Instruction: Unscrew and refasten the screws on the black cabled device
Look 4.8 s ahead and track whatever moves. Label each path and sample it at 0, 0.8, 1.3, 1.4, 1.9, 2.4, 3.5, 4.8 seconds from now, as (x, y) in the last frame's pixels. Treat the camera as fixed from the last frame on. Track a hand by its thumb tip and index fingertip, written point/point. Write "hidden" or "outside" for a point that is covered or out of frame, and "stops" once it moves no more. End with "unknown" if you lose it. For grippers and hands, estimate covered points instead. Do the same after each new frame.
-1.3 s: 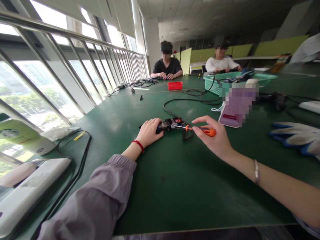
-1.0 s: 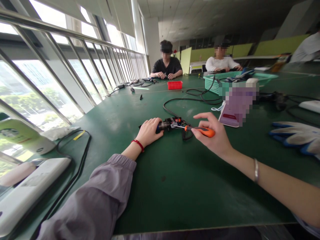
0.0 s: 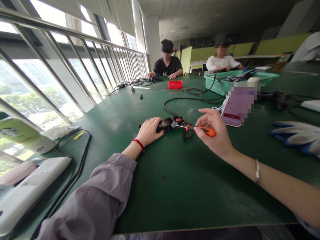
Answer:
orange and black screwdriver: (197, 129) (197, 130) (197, 127) (197, 127) (198, 129) (196, 124) (202, 125) (201, 127)
right hand: (194, 129)/(197, 117) (192, 130)/(194, 122) (195, 130)/(196, 117) (195, 130)/(199, 113) (194, 128)/(195, 119) (196, 128)/(199, 116) (204, 122)/(203, 126) (197, 125)/(198, 120)

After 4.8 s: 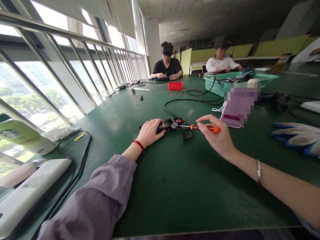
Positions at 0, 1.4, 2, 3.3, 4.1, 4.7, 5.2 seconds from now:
black cabled device: (166, 125) (99, 123) (98, 123) (162, 127) stops
orange and black screwdriver: (202, 128) (185, 147) (184, 147) (188, 130) (190, 127) (195, 128) (193, 132)
left hand: (164, 131)/(163, 125) (105, 125)/(99, 122) (100, 124)/(98, 118) (122, 126)/(121, 125) (121, 128)/(125, 128) (148, 138)/(151, 140) (159, 127)/(163, 126)
right hand: (198, 126)/(199, 122) (185, 154)/(179, 151) (184, 153)/(178, 151) (187, 141)/(183, 129) (187, 141)/(185, 125) (195, 130)/(189, 130) (196, 132)/(187, 135)

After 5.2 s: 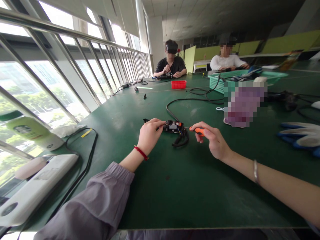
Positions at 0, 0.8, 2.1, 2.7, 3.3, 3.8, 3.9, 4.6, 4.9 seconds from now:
orange and black screwdriver: (197, 131) (193, 135) (191, 136) (191, 136) (198, 121) (195, 126) (194, 126) (191, 130) (190, 134)
left hand: (163, 125)/(167, 124) (167, 129)/(170, 127) (166, 131)/(167, 131) (172, 131)/(174, 130) (165, 131)/(162, 120) (168, 132)/(161, 125) stops
right hand: (201, 130)/(192, 133) (196, 136)/(188, 137) (191, 141)/(184, 138) (191, 140)/(185, 138) (209, 123)/(197, 121) (208, 123)/(195, 125) (207, 124)/(194, 126) (204, 129)/(192, 129) (198, 141)/(192, 129)

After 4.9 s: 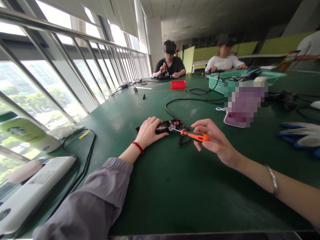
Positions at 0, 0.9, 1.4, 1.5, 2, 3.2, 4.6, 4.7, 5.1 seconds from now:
orange and black screwdriver: (191, 135) (195, 139) (192, 143) (191, 142) (192, 143) (193, 142) (182, 109) stops
right hand: (200, 142)/(193, 130) (199, 142)/(199, 138) (196, 150)/(194, 145) (197, 150)/(194, 143) (195, 151)/(192, 145) (195, 147)/(197, 140) (185, 106)/(183, 100) (185, 107)/(183, 102) (184, 108)/(182, 98)

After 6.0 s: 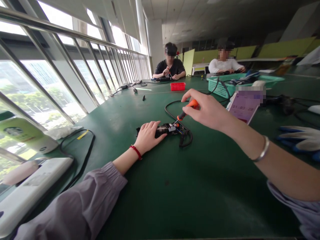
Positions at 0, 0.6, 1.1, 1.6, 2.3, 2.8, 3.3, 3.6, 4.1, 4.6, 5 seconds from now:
right hand: (183, 109)/(183, 106) (182, 108)/(182, 101) (183, 108)/(183, 105) (182, 103)/(186, 109) (182, 107)/(182, 107) (181, 108)/(181, 106) (182, 109)/(182, 106) (179, 111)/(183, 111) (180, 111)/(180, 101) (181, 112)/(183, 112) (185, 112)/(187, 117)

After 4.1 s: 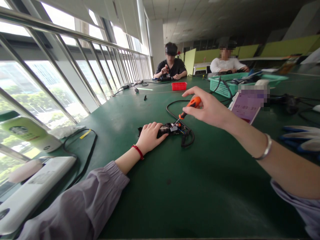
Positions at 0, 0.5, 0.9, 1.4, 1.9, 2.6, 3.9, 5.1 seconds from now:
orange and black screwdriver: (186, 111) (187, 115) (189, 115) (194, 112) (193, 113) (208, 129) (206, 136) (205, 131)
right hand: (182, 110)/(182, 100) (183, 111)/(185, 111) (188, 111)/(190, 116) (195, 107)/(196, 113) (191, 107)/(189, 108) (207, 126)/(207, 124) (205, 134)/(202, 131) (205, 135)/(207, 123)

